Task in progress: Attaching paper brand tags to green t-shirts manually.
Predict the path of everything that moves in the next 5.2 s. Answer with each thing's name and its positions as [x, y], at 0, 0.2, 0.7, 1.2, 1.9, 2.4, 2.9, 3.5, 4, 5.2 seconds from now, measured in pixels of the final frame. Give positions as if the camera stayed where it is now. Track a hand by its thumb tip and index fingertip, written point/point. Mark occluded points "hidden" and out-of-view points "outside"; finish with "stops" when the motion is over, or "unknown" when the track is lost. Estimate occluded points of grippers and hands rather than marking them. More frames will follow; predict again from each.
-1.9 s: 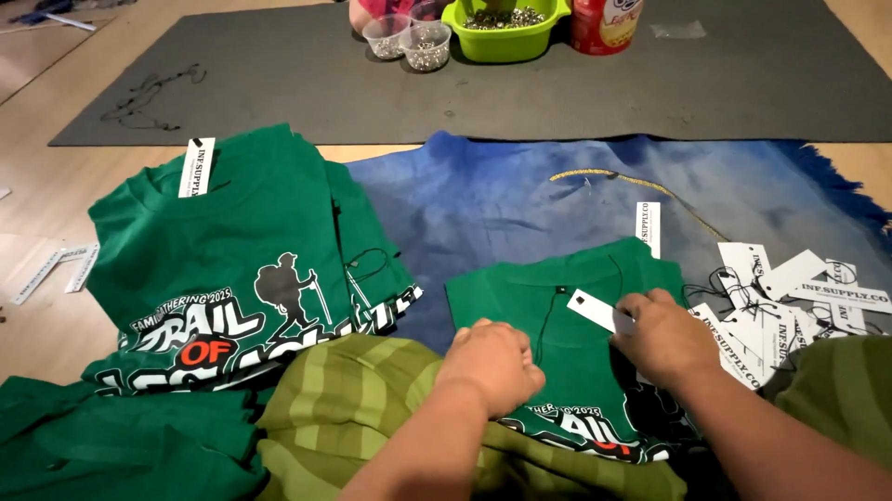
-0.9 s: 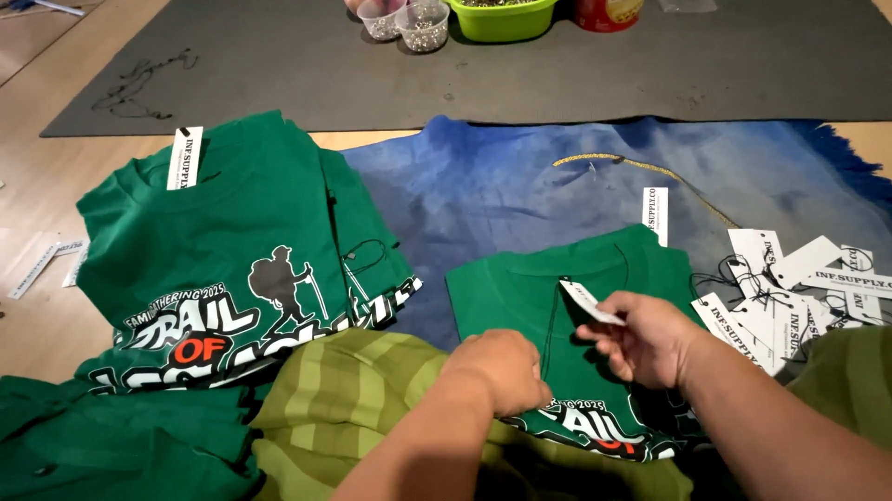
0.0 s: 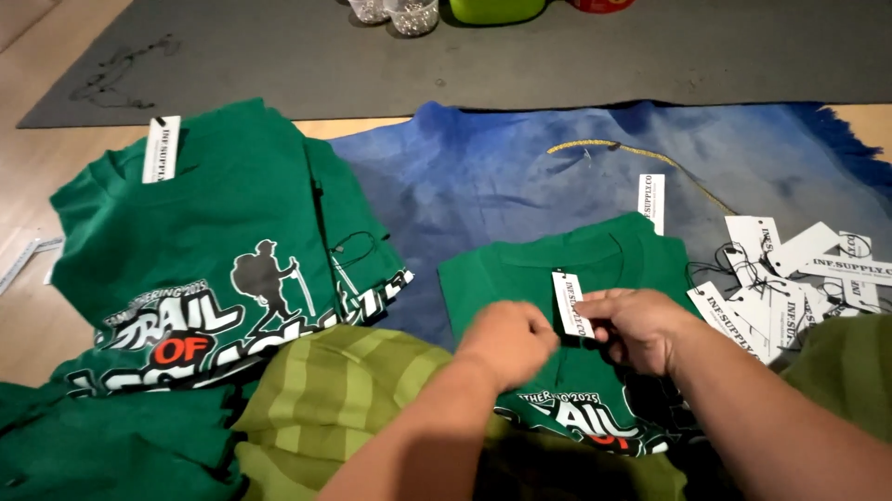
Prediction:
white paper brand tag: [571, 303] [578, 285] [588, 270] [582, 286] [570, 292] [570, 292] [560, 268] [558, 269] [515, 240] [114, 164]
folded green t-shirt: [571, 341] [571, 341] [571, 341] [571, 341] [566, 326] [571, 329] [571, 323] [564, 325] [528, 297] [199, 240]
white paper brand tag with black string: hidden hidden hidden [667, 351] [667, 351] [667, 351] [651, 333] [642, 337] [590, 316] [152, 286]
left hand: [540, 339]/[547, 346] [533, 332]/[556, 295] [560, 325]/[565, 335] [533, 319]/[551, 303] [473, 307]/[455, 272] [496, 308]/[478, 302] [488, 299]/[468, 291] [501, 296]/[473, 287] [483, 266]/[475, 257] [110, 302]/[97, 304]
right hand: [579, 304]/[574, 304] [587, 288]/[580, 282] [581, 288]/[594, 286] [594, 302]/[600, 309] [643, 277]/[650, 238] [640, 285]/[665, 292] [626, 288]/[660, 243] [624, 281]/[661, 271] [578, 252]/[578, 243] [220, 230]/[254, 209]

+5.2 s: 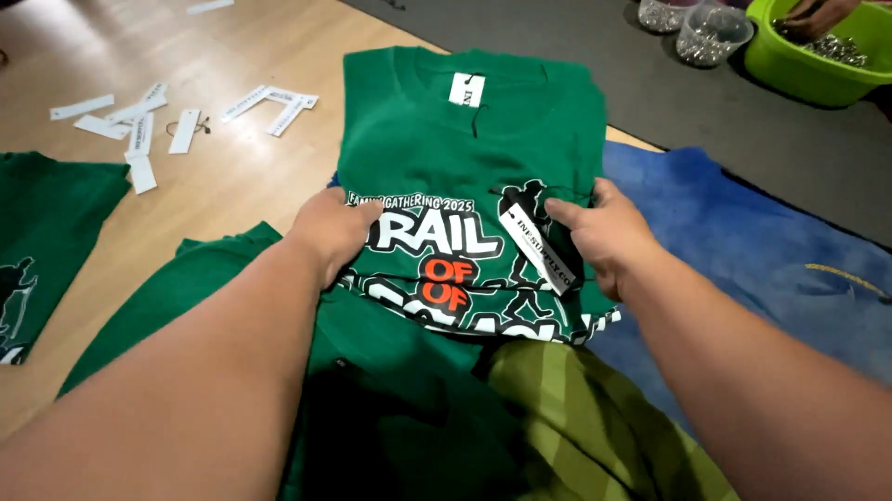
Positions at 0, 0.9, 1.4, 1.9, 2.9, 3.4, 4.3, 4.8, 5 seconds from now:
white paper brand tag with black string: [537, 248] [546, 279] [665, 329] [818, 418] [818, 418] outside outside stops
left hand: [395, 211]/[366, 201] [363, 191]/[333, 177] [374, 226]/[331, 167] [470, 267]/[450, 201] [513, 319]/[481, 227] [529, 322]/[507, 244] [733, 453]/[707, 388] [402, 340]/[370, 285] [283, 354]/[210, 292]
right hand: [538, 202]/[564, 194] [645, 248]/[643, 251] [776, 382]/[769, 384] [857, 453]/[879, 468] [737, 377]/[731, 370] outside outside/[874, 498] [518, 445]/[502, 392] [409, 497]/[421, 478]

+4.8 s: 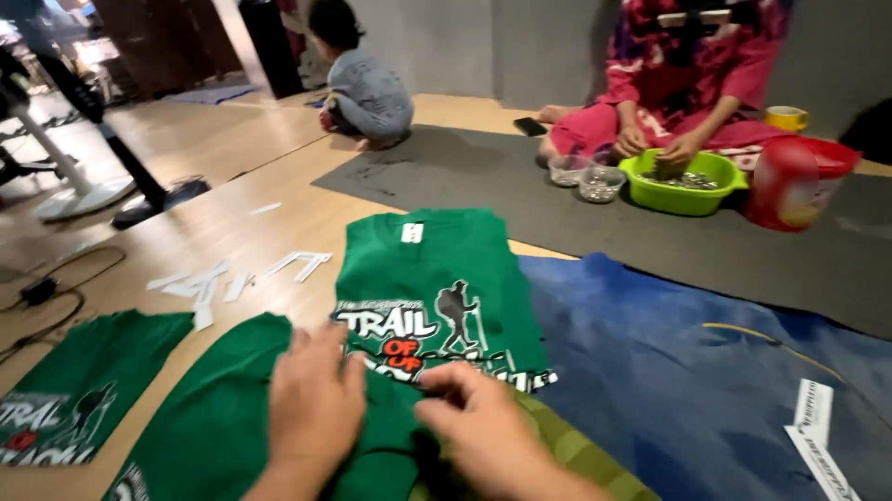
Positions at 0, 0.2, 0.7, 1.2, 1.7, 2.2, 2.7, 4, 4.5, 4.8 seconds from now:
bundle of folded green t-shirts: [258, 424] [258, 424] [266, 450] [230, 482] outside outside outside [718, 429] [782, 414] [704, 428]
left hand: [358, 364]/[339, 333] [285, 390]/[242, 356] [209, 401]/[155, 411] [170, 401]/[161, 418] [177, 412]/[161, 449] [165, 424]/[151, 467] [124, 456]/[153, 496] [669, 310]/[669, 319] [715, 323]/[698, 307] [626, 406]/[561, 371]
right hand: [429, 417]/[423, 392] [367, 481]/[376, 470] outside/[398, 432] [299, 469]/[370, 405] [290, 454]/[357, 397] [304, 465]/[390, 403] [286, 487]/[320, 448] outside/[840, 448] outside [768, 463]/[822, 461]

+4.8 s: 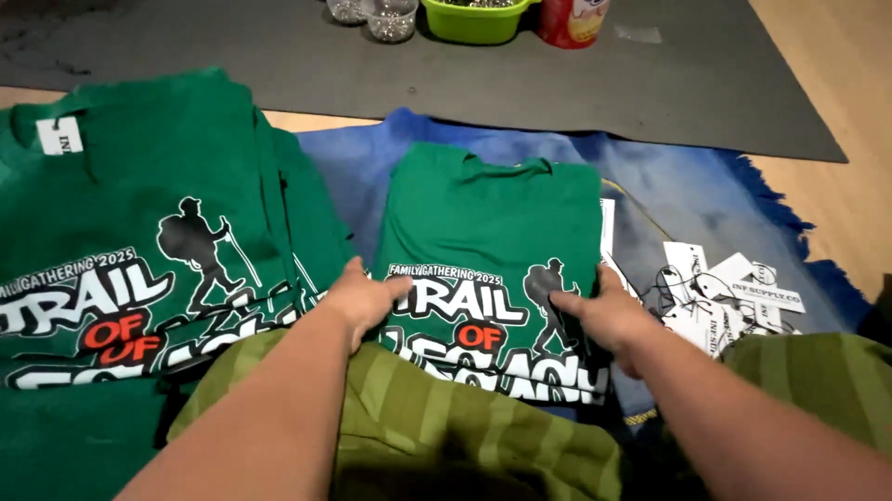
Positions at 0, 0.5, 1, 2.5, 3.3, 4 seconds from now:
bundle of folded green t-shirts: [495, 278] [492, 278] [473, 261] stops
bundle of folded green t-shirts: [77, 445] [77, 445] [77, 445] [77, 445] outside [113, 493]
left hand: [420, 288]/[359, 272] [431, 307]/[390, 300] [427, 330]/[411, 261] outside outside outside
right hand: [536, 296]/[579, 272] [544, 305]/[567, 309] [563, 293]/[610, 233] outside/[62, 422] outside/[22, 463] outside

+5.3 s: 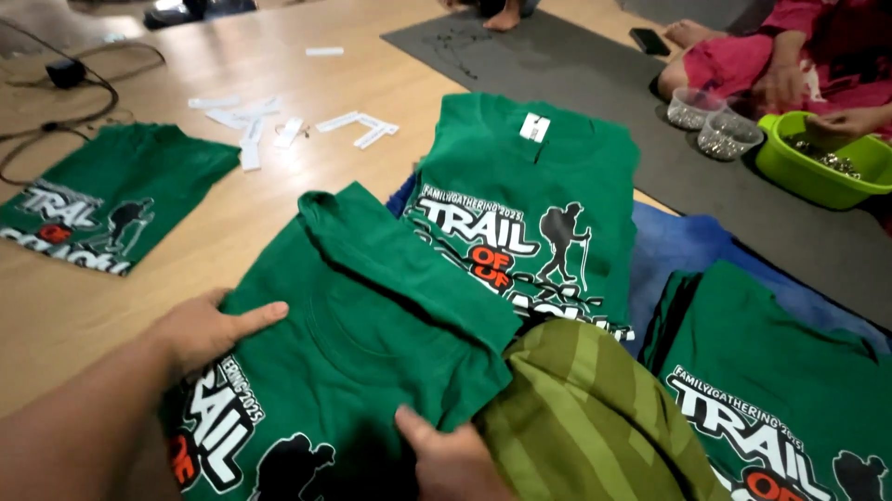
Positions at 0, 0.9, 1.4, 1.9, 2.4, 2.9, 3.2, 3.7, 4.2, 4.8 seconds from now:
bundle of folded green t-shirts: [341, 369] [303, 358] [316, 343] [317, 353] [334, 360] [355, 370] [390, 360] [734, 400] [831, 406] [842, 426]
left hand: [278, 314]/[245, 315] [212, 294]/[210, 320] [203, 250]/[225, 249] [203, 259]/[234, 270] [218, 312]/[243, 338] [260, 328]/[285, 340] [335, 307]/[330, 272] [721, 282]/[697, 243] [760, 375]/[701, 352] [744, 387]/[711, 329]
right hand: [410, 415]/[417, 415] [379, 432]/[392, 425] unknown

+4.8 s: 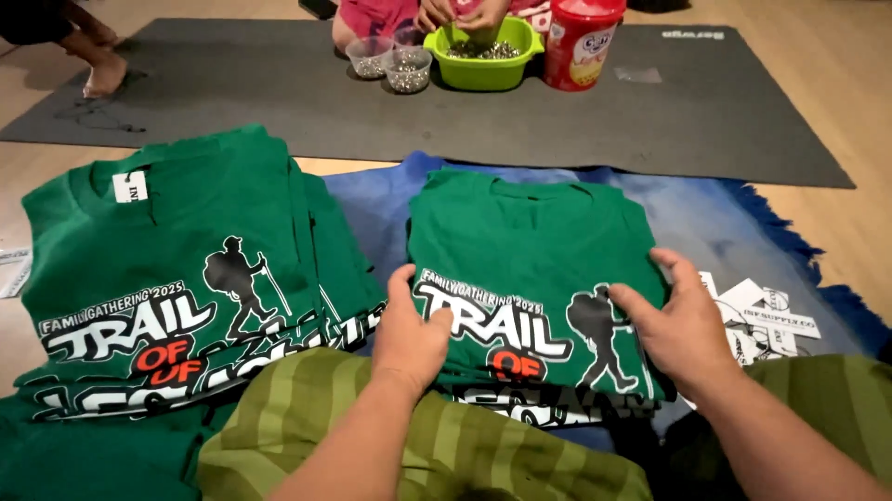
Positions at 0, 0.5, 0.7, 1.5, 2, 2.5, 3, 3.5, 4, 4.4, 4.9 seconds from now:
bundle of folded green t-shirts: [532, 289] [534, 291] [534, 291] [534, 291] [534, 291] [534, 291] [531, 288] [542, 288] [562, 306] [563, 337] [573, 332]
left hand: [448, 313]/[415, 273] [488, 357]/[487, 282] [515, 419]/[515, 324] [502, 408]/[509, 308] [502, 410]/[510, 308] [528, 391]/[503, 307] [502, 318]/[411, 297] [477, 298]/[444, 300] [485, 310]/[457, 328] [573, 337]/[535, 262] [630, 402]/[580, 312]
right hand: [606, 293]/[648, 259] [591, 335]/[614, 270] [536, 402]/[549, 305] [561, 416]/[550, 313] [547, 425]/[548, 314] [560, 390]/[578, 323] [579, 353]/[625, 324] [591, 314]/[611, 322] [630, 320]/[648, 325] [650, 383]/[712, 339] [750, 384]/[757, 358]

